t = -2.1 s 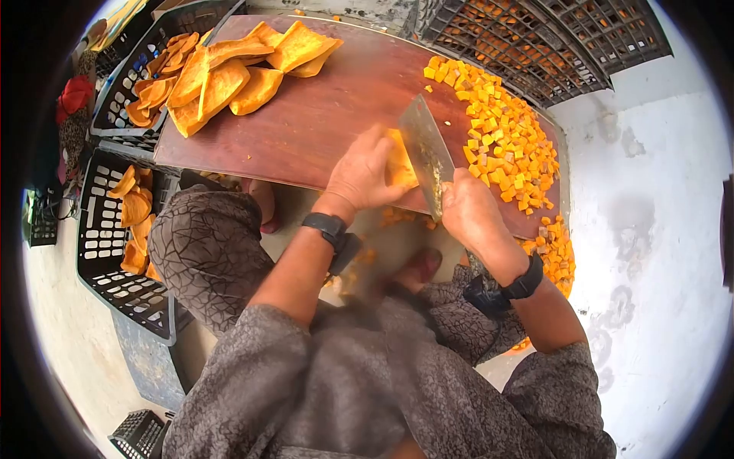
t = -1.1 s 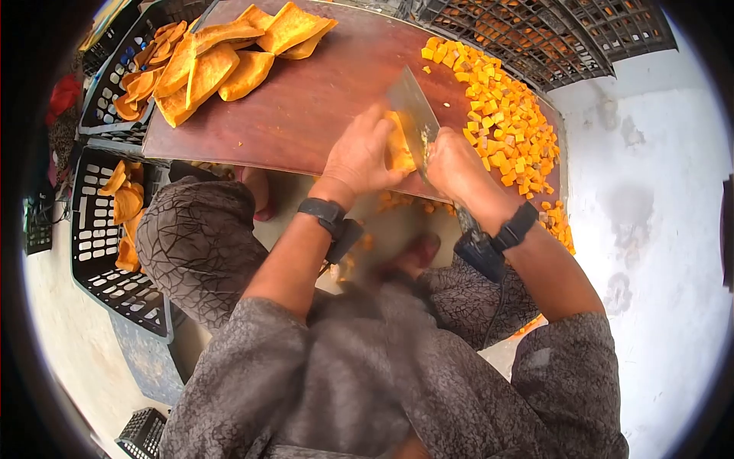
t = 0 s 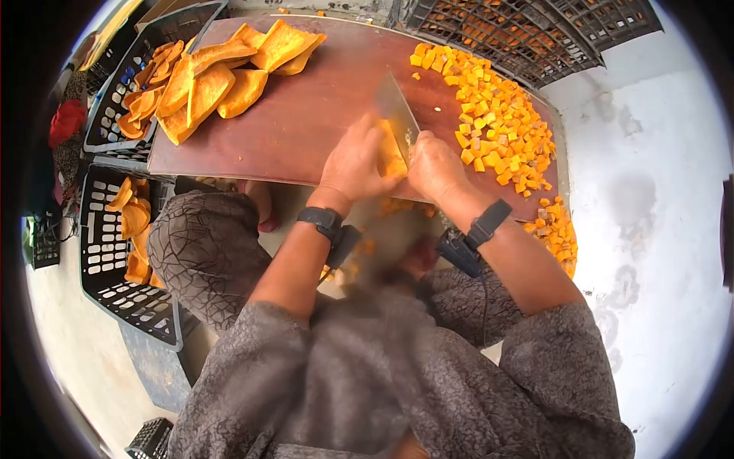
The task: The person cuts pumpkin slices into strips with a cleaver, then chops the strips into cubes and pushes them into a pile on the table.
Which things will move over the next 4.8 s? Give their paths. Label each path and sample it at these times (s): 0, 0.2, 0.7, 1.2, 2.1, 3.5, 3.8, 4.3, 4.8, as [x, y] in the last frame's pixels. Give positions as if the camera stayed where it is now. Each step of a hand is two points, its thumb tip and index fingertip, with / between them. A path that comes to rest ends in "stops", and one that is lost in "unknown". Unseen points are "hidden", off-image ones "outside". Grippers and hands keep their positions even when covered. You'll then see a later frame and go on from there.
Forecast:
steel cleaver: [398, 117] [405, 135] [407, 134] [401, 111] [405, 132] [399, 129] [400, 123] [401, 129] [395, 116]
left hand: [396, 175]/[384, 130] [395, 176]/[382, 133] [392, 174]/[379, 134] [391, 177]/[379, 134] [391, 173]/[379, 134] [377, 136]/[379, 126] stops
right hand: [415, 151]/[421, 150] [423, 173]/[430, 171] [422, 178]/[428, 173] [418, 155]/[423, 152] [423, 164]/[433, 168] [417, 165]/[419, 164] [413, 158]/[416, 157] [414, 175]/[418, 172] [407, 166]/[412, 159]

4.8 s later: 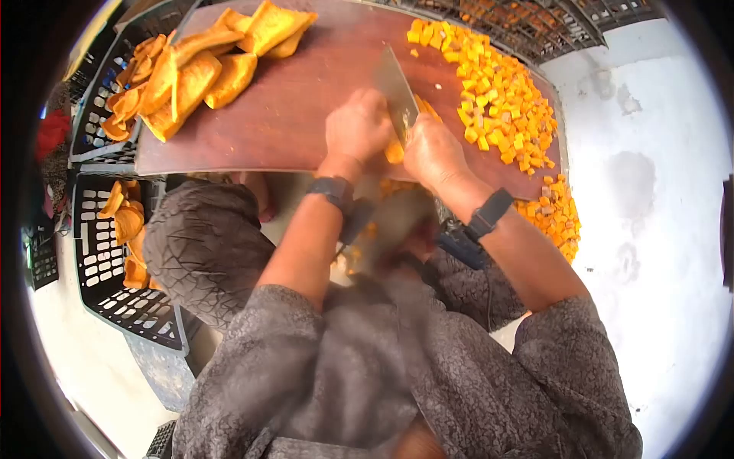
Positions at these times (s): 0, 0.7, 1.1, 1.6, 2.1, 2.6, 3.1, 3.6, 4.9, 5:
steel cleaver: [397, 94] [401, 108] [408, 119] [397, 98] [402, 113] [398, 102] [374, 83] [447, 97] [481, 149] [481, 149]
pumpkin strip: hidden hidden hidden hidden [426, 124] [426, 124] [426, 124] [426, 124] [417, 106] [408, 102]
left hand: [381, 116]/[381, 108] [378, 113]/[379, 107] [380, 114]/[380, 107] [379, 114]/[379, 107] [380, 113]/[379, 107] [379, 116]/[378, 109] [380, 114]/[369, 100] [378, 112]/[379, 97] [414, 130]/[420, 95] [406, 125]/[407, 87]
right hand: [412, 146]/[416, 139] [415, 158]/[426, 154] [424, 165]/[436, 169] [409, 153]/[416, 153] [411, 167]/[419, 164] [408, 152]/[418, 150] [387, 131]/[396, 129] [454, 143]/[461, 153] [478, 189]/[481, 193] [478, 189]/[483, 193]

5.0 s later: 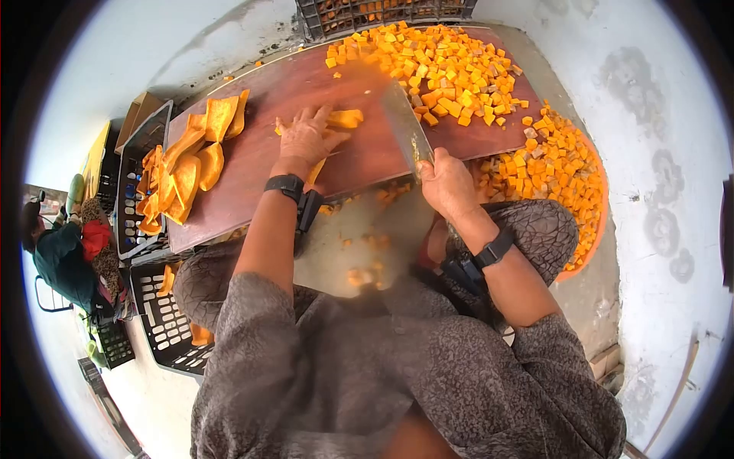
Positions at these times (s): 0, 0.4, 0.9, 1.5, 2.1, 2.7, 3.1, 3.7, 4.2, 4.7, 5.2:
steel cleaver: [406, 127] [401, 130] [410, 131] [418, 130] [403, 132] [390, 114] [392, 115] [382, 101] [375, 124] [390, 107] [362, 107]
thick pumpkin strip: [314, 172] [339, 167] [371, 161] [360, 138] [374, 153] [373, 151] [371, 150] [369, 153] stops
pumpkin strip: hidden [321, 151] [304, 143] stops
pumpkin strip: [341, 120] [325, 110] stops
pumpkin strip: [350, 115] [324, 103] stops
left hand: [344, 140]/[332, 109] [327, 174]/[309, 139] [354, 172]/[363, 152] [347, 151]/[358, 131] [367, 166]/[370, 146] [366, 165]/[366, 152] [367, 164]/[364, 151] [365, 163]/[363, 151] stops
right hand: [421, 165]/[433, 166] [416, 168]/[429, 165] [425, 165]/[437, 164] [435, 160]/[438, 164] [429, 165]/[442, 166] [409, 141]/[421, 141] [419, 142]/[430, 142] [400, 124]/[411, 126] [400, 159]/[412, 157] [418, 139]/[422, 138] [380, 128]/[394, 130]

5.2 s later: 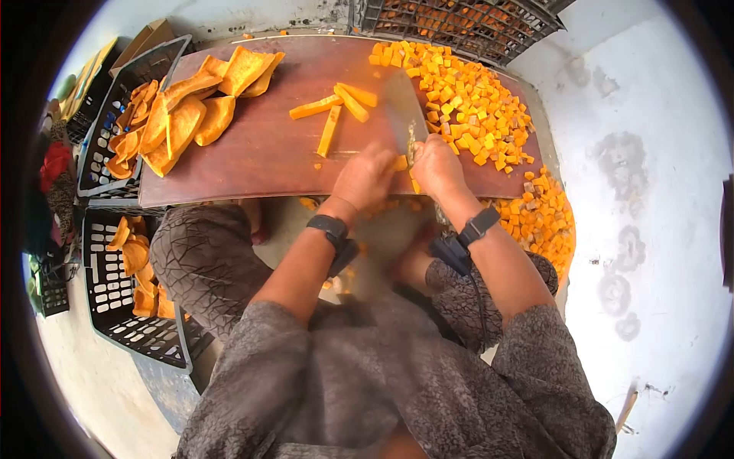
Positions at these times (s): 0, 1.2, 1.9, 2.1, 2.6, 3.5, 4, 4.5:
steel cleaver: [405, 117] [413, 170] [457, 107] [461, 108] [442, 134] [444, 126] [421, 133] [418, 146]
pumpkin strip: [329, 131] [329, 131] [332, 126] [330, 128] [402, 159] [400, 159] stops
left hand: [387, 169]/[393, 159] [369, 146]/[375, 143] [335, 141]/[324, 128] [336, 148]/[323, 137] [389, 172]/[390, 161] [386, 168]/[391, 156] stops
right hand: [416, 144]/[426, 150] [445, 199]/[453, 199] [476, 133]/[483, 136] [475, 133]/[480, 139] [462, 171]/[472, 176] [455, 159]/[461, 165] [435, 162]/[445, 165] [438, 182]/[448, 186]

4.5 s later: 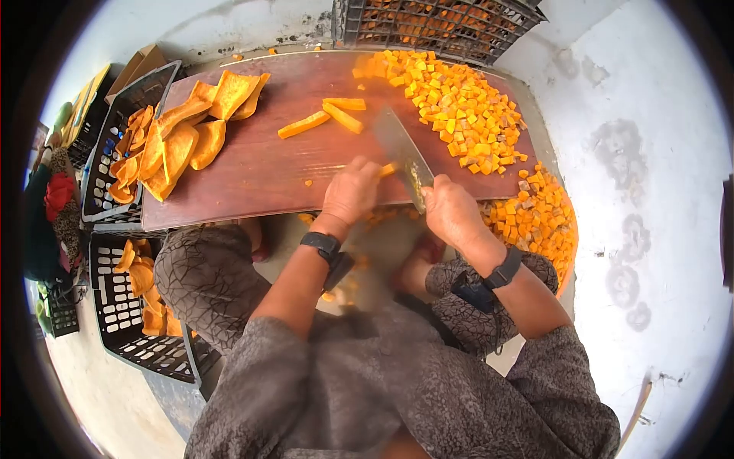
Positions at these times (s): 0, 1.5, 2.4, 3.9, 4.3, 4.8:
steel cleaver: [403, 155] [389, 149] [436, 126] [393, 135] [395, 151] [401, 144]
pumpkin strip: [303, 124] [305, 123] [377, 164] [380, 169] stops
left hand: [374, 178]/[378, 170] [328, 141]/[331, 131] [362, 176]/[365, 162] [371, 179]/[378, 172] [366, 180]/[372, 173] [371, 175]/[369, 173]
right hand: [426, 189]/[436, 192] [422, 180]/[433, 185] [456, 159]/[462, 164] [410, 172]/[423, 173] [412, 188]/[426, 188] [423, 182]/[435, 185]

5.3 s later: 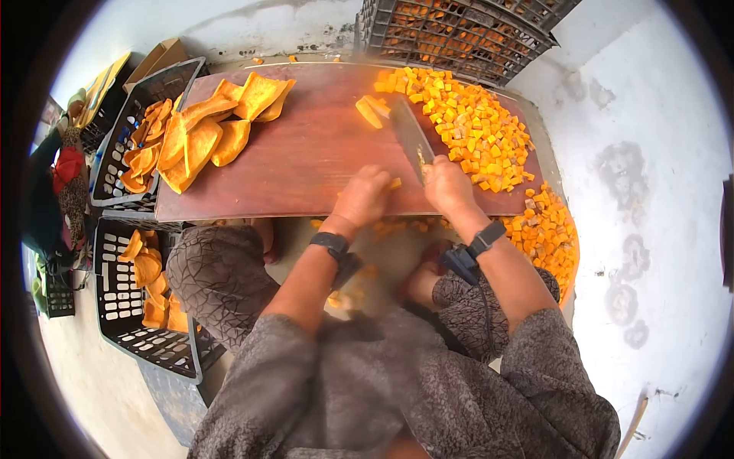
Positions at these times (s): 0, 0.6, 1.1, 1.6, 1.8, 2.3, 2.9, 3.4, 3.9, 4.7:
steel cleaver: [412, 139] [397, 162] [424, 149] [452, 153] [455, 149] [448, 151] [424, 158] [423, 169] [405, 160] [401, 157]
pumpkin strip: [368, 114] [368, 114] [368, 114] [378, 106] [382, 119] [392, 145] [403, 179] [401, 186] stops
left hand: [385, 189]/[388, 185] [385, 186]/[388, 185] [374, 160]/[379, 153] [367, 127]/[379, 108] [366, 136]/[373, 116] [379, 155]/[386, 141] [387, 191]/[397, 179] [389, 196]/[396, 183] [389, 192]/[394, 185] [393, 193]/[391, 190]
right hand: [426, 167]/[435, 170] [416, 194]/[426, 196] [443, 182]/[450, 187] [465, 178]/[470, 184] [467, 175]/[473, 182] [462, 184]/[468, 191] [443, 194]/[456, 198] [443, 203]/[457, 206] [426, 189]/[437, 191] [418, 186]/[429, 188]

